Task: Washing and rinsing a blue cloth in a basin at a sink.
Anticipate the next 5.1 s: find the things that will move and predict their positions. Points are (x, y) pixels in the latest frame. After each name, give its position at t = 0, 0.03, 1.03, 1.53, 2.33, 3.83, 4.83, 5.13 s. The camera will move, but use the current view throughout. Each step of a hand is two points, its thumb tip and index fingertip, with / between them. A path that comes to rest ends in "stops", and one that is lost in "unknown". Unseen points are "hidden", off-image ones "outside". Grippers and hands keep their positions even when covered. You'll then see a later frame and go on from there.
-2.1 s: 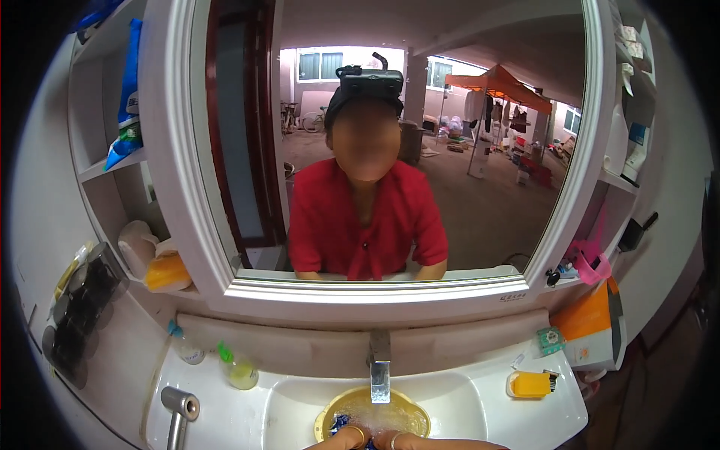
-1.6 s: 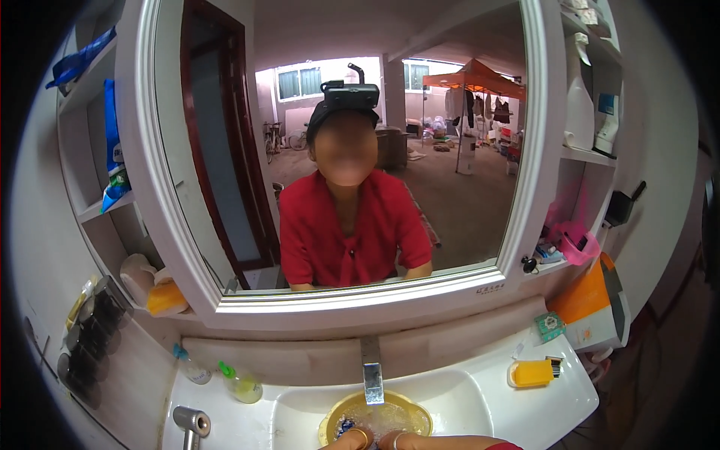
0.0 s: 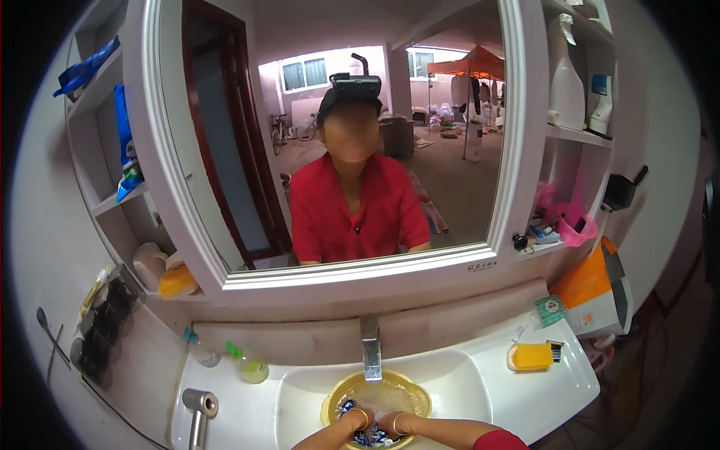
blue cloth: (368, 429) (368, 430) (369, 431) (369, 429) (386, 424) (379, 417) (382, 420) (386, 416)
left hand: (367, 428)/(368, 422) (367, 428)/(367, 422) (368, 424)/(368, 420) (372, 419)/(373, 415) (375, 430)/(375, 402) (379, 415)/(376, 405) (381, 436)/(387, 415) (390, 413)/(391, 396)
right hand: (394, 436)/(389, 431) (394, 436)/(389, 431) (393, 440)/(390, 432) (393, 438)/(391, 431) (397, 407)/(397, 393) (389, 393)/(392, 392) (389, 403)/(394, 391) (394, 392)/(384, 402)

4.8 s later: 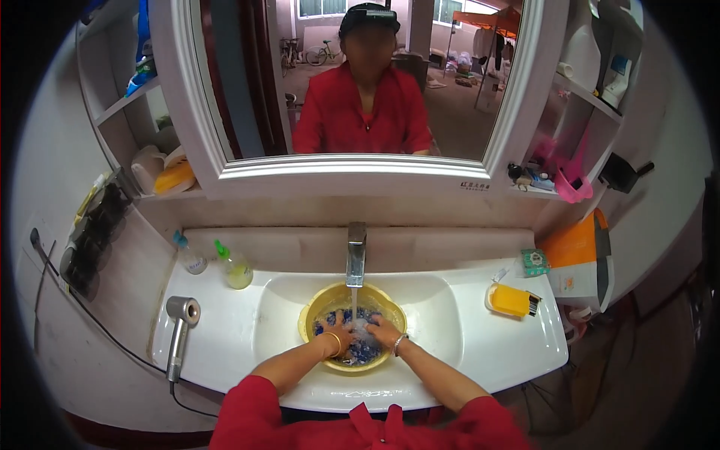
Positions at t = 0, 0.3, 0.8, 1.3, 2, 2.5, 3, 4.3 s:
blue cloth: (354, 340) (358, 335) (367, 334) (357, 338) (368, 333) (348, 333) (357, 329) (349, 332)
left hand: (351, 357)/(359, 335) (363, 331)/(365, 314) (364, 329)/(365, 312) (351, 341)/(354, 325) (362, 330)/(362, 316) (348, 260)/(351, 236) (352, 274)/(357, 252) (320, 322)/(329, 313)
right hand: (363, 322)/(369, 310) (369, 310)/(358, 321) (379, 307)/(363, 315) (358, 327)/(370, 308) (380, 305)/(366, 309) (369, 326)/(383, 305) (348, 357)/(348, 345) (382, 323)/(374, 312)

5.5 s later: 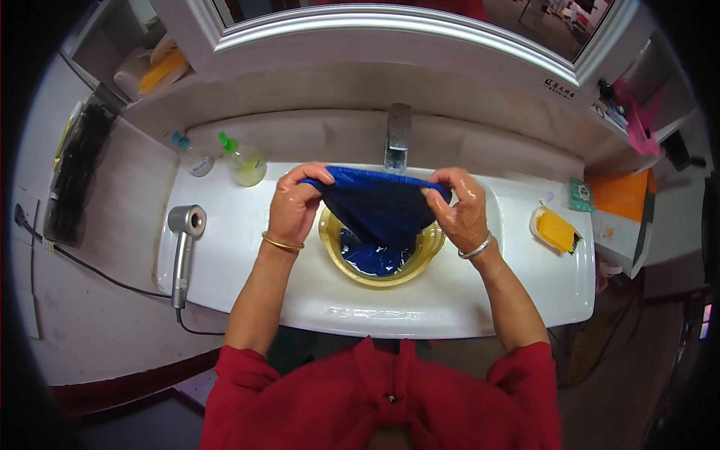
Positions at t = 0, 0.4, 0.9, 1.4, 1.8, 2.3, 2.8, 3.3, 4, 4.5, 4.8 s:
blue cloth: (377, 216) (379, 242) (381, 249) (396, 203) (390, 203) (378, 243) (439, 110) (403, 221) (398, 222) (392, 219) (403, 246)
left hand: (320, 195)/(326, 180) (369, 221)/(379, 206) (370, 226)/(373, 211) (368, 150)/(372, 128) (434, 103)/(456, 65) (357, 226)/(360, 217) (419, 224)/(417, 185) (394, 213)/(398, 195) (387, 239)/(394, 205) (387, 222)/(387, 202) (388, 268)/(407, 237)
right hand: (428, 190)/(436, 185) (394, 231)/(399, 219) (393, 246)/(386, 233) (453, 147)/(451, 149) (400, 150)/(424, 84) (404, 241)/(389, 236) (563, 13)/outside (431, 234)/(433, 220) (405, 226)/(406, 206) (415, 228)/(415, 236) (392, 218)/(374, 212)

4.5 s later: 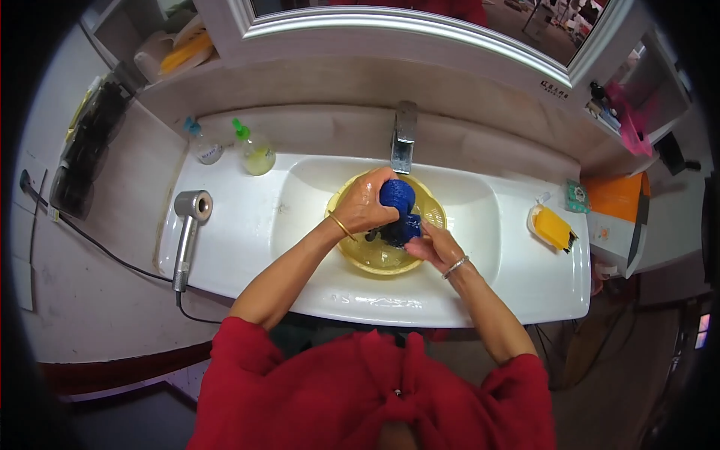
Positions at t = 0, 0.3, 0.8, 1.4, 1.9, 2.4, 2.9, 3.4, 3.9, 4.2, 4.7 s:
blue cloth: (397, 211) (408, 235) (394, 219) (378, 233) (378, 230) (403, 250) (397, 248) (390, 247) (396, 229) (382, 230) (386, 231)
left hand: (393, 212)/(394, 193) (395, 251)/(414, 222) (355, 187)/(374, 197) (374, 180)/(373, 185) (387, 207)/(374, 196) (417, 257)/(427, 242) (416, 274)/(434, 270) (401, 294)/(411, 293) (389, 218)/(375, 215) (372, 211)/(365, 209) (386, 205)/(376, 198)
right hand: (418, 221)/(417, 231) (397, 211)/(379, 205) (419, 193)/(379, 190) (377, 229)/(368, 225) (378, 256)/(390, 228) (385, 233)/(380, 224) (387, 220)/(376, 230) (392, 231)/(385, 234) (420, 216)/(416, 205) (396, 210)/(390, 209) (408, 243)/(393, 223)

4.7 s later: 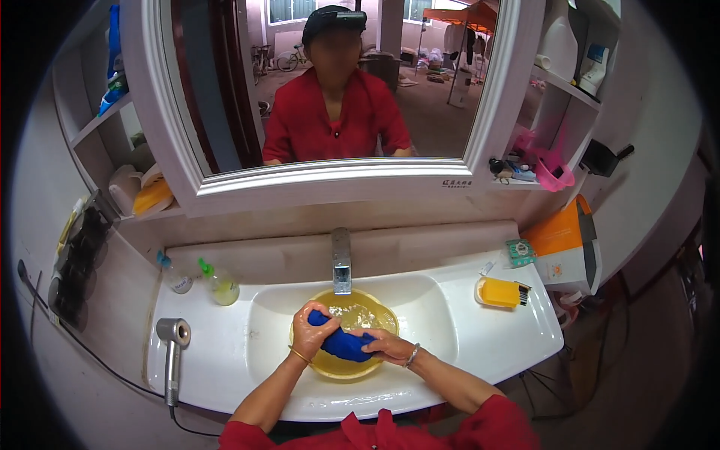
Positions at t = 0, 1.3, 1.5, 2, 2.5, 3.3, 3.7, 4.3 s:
blue cloth: (342, 341) (344, 345) (334, 346) (322, 354) (326, 346) (330, 347) (334, 352) (336, 358)
left hand: (337, 320)/(326, 316) (335, 339)/(324, 341) (315, 330)/(311, 338) (321, 326)/(330, 331) (312, 316)/(320, 327) (353, 327)/(333, 339) (364, 332)/(343, 345) (367, 337)/(347, 351)
right hand: (363, 347)/(348, 332) (359, 329)/(356, 316) (345, 331)/(343, 319) (315, 351)/(318, 348) (336, 342)/(327, 333) (309, 386)/(310, 383) (318, 391)/(317, 387) (325, 396)/(323, 391)

